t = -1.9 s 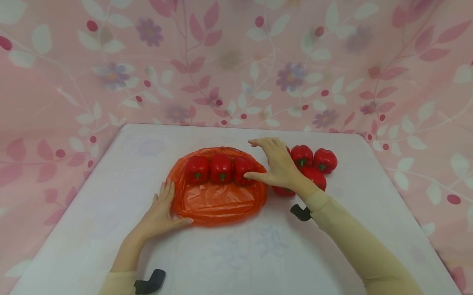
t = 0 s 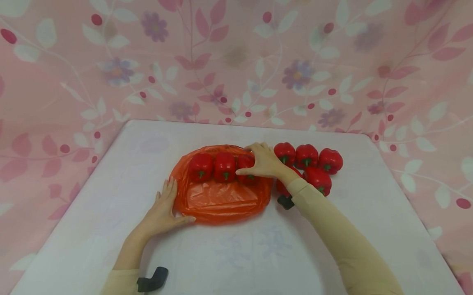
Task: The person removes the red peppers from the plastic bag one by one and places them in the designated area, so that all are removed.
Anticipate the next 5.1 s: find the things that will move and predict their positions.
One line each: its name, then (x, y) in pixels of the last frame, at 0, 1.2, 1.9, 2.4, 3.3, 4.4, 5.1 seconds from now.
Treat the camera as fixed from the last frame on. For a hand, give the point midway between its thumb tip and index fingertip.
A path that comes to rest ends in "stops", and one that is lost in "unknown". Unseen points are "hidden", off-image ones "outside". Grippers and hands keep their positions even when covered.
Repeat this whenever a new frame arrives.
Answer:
red bell pepper: (247, 166) (247, 166) (250, 158) (251, 155) (271, 155) (298, 155) (319, 157)
right hand: (239, 161) (239, 166) (242, 156) (244, 154) (265, 154) (292, 154) (315, 154)

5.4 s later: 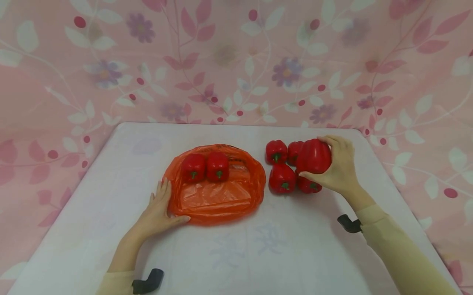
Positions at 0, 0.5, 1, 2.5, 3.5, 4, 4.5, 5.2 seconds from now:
red bell pepper: (316, 157) (323, 159) (333, 160) (343, 169) (334, 180) stops
right hand: (312, 154) (319, 157) (329, 158) (340, 169) (328, 180) (331, 176) (332, 172) (319, 167)

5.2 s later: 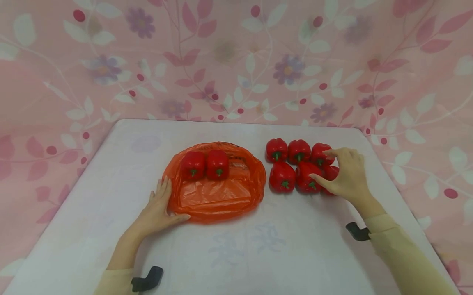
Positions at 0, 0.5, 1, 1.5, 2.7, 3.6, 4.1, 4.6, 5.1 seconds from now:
right hand: (320, 166) (305, 161) (287, 157) (276, 156) (243, 153) (224, 149) (219, 147) (215, 147) (210, 156)

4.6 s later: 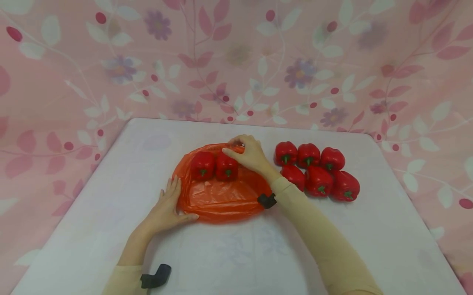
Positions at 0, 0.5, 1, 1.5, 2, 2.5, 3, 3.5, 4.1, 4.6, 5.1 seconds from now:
red bell pepper: (227, 166) (226, 166) (226, 165) (226, 166) (227, 161) (226, 153) (223, 151) (221, 151) (227, 154) (236, 155) (249, 156)
right hand: (225, 148) (219, 156) (218, 160) (220, 163) (220, 157) (217, 151) (214, 148) (212, 150) (218, 154) (228, 155) (242, 156)

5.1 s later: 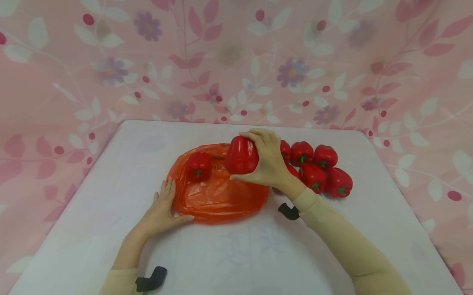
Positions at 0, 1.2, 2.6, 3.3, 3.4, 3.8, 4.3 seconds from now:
red bell pepper: (242, 156) (257, 157) (288, 165) (299, 173) (299, 174) (302, 179) (305, 186)
right hand: (235, 155) (250, 157) (280, 163) (292, 171) (291, 172) (295, 177) (300, 184)

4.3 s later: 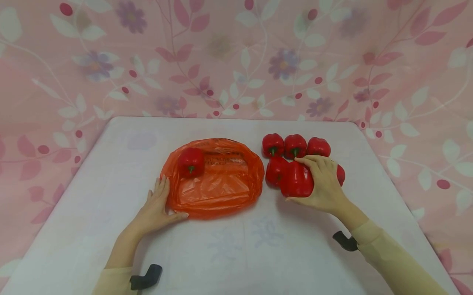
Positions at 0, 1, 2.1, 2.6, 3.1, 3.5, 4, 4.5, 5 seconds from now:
red bell pepper: (297, 180) (297, 203) stops
right hand: (293, 179) (290, 203) (289, 197) (284, 190) (274, 185) (265, 182) (253, 177) (242, 172) (230, 169)

